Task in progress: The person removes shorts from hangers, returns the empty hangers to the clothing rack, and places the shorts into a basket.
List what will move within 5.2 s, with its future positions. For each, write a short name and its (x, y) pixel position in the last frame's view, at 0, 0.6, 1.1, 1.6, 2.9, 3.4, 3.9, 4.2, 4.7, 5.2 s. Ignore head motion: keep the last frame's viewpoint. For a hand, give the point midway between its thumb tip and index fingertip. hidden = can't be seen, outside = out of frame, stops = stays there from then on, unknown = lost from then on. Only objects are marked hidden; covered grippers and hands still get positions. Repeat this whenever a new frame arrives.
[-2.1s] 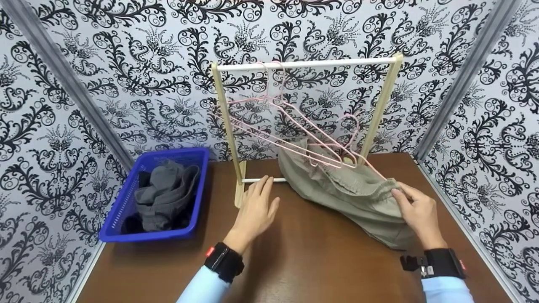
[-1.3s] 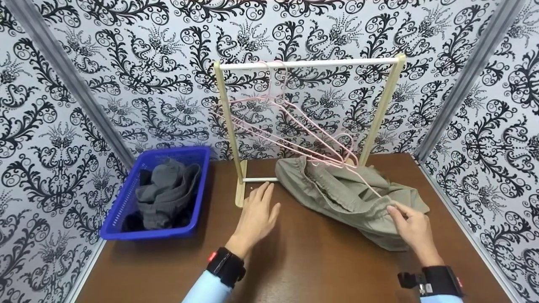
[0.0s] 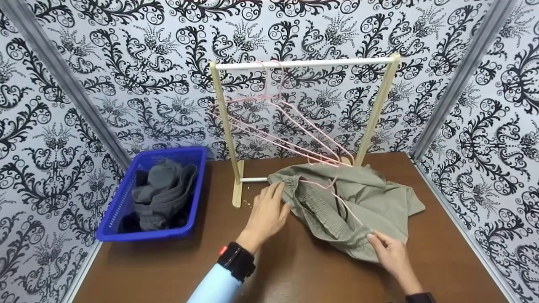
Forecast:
olive green shorts: (350, 209) (352, 214) (350, 214) (346, 213) (331, 212) (330, 212) stops
pink plastic hanger: (327, 203) (328, 210) (318, 216) (314, 213) (306, 211) (307, 209) (310, 207) (315, 207) stops
left hand: (287, 194) (290, 195) (290, 194) (282, 193) (256, 198) (249, 199) (245, 197) (244, 192) (246, 192) (251, 193)
right hand: (373, 236) (378, 246) (373, 248) (374, 239) (366, 229) (362, 226) (359, 225) (356, 219) (361, 228) (361, 231)

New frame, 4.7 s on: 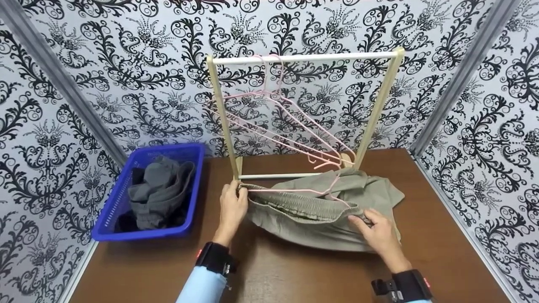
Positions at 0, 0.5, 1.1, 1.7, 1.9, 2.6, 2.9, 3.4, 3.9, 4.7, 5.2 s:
pink plastic hanger: (315, 205) (316, 208) (318, 208) (322, 207) (325, 205) (325, 204) (324, 204) (317, 199) (313, 200) (310, 209) (305, 210)
left hand: (245, 190) (250, 191) (245, 187) (243, 187) (243, 189) (244, 194) (246, 196) (248, 191) (247, 188) (280, 190) (288, 197)
right hand: (362, 226) (362, 229) (367, 230) (369, 231) (371, 231) (371, 231) (367, 231) (364, 228) (359, 228) (353, 229) (344, 226)

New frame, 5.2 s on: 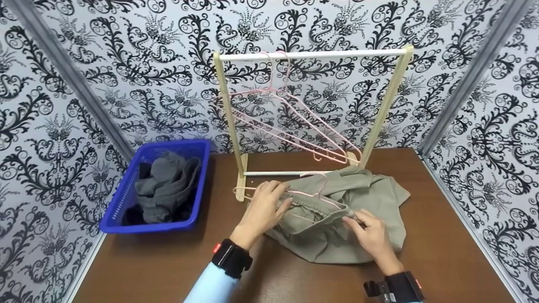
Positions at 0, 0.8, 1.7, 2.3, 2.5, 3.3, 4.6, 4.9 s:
pink plastic hanger: (309, 208) (303, 210) (301, 203) (302, 202) (300, 202) (298, 198) (289, 191) (287, 189)
left hand: (293, 194) (289, 200) (287, 195) (285, 192) (284, 191) (280, 185) (270, 177) (268, 175)
right hand: (348, 225) (345, 226) (344, 220) (350, 218) (350, 220) (356, 219) (366, 227) (367, 228)

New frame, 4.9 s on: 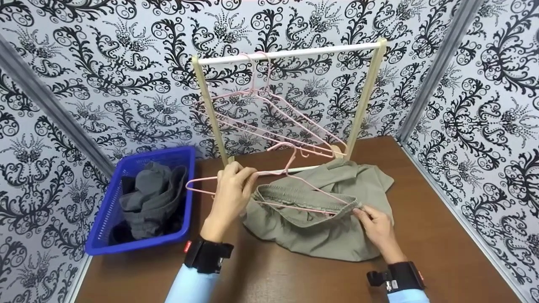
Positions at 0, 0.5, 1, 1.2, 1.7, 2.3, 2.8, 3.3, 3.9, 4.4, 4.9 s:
pink plastic hanger: (280, 189) (276, 184) (275, 182) (277, 183) (285, 187) (294, 190) (297, 185) (297, 178) (299, 162) (300, 149) (289, 135)
left hand: (259, 176) (254, 173) (253, 172) (255, 173) (263, 174) (273, 175) (272, 172) (263, 167) (261, 172) (261, 175) (261, 176)
right hand: (359, 217) (365, 220) (366, 220) (363, 218) (368, 205) (363, 208) (370, 207) (371, 204) (374, 197) (372, 191) (363, 179)

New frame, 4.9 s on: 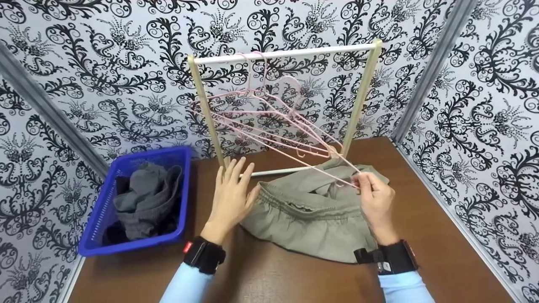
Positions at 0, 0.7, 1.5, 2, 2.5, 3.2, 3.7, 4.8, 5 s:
pink plastic hanger: (286, 135) (270, 117) (254, 110) (247, 111) stops
left hand: (257, 176) (258, 177) (258, 178) (258, 180) (259, 181) (274, 184) (283, 189) (310, 205) (313, 207)
right hand: (359, 179) (346, 158) (326, 146) (315, 147) (312, 149) (331, 159) (344, 170) (347, 186) (346, 187)

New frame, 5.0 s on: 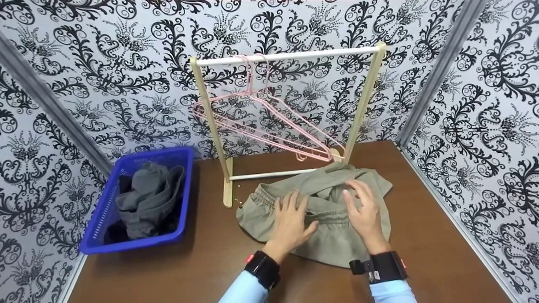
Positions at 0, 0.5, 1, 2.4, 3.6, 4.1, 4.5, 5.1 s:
olive green shorts: (319, 216) (319, 216) (318, 218) (307, 219) (297, 218) (285, 212) (275, 204) (254, 197)
left hand: (314, 211) (317, 213) (325, 219) (305, 219) (288, 213) (277, 203) (262, 195) (233, 190)
right hand: (347, 191) (342, 193) (341, 195) (335, 202) (333, 211) (329, 213) (326, 214) (324, 214)

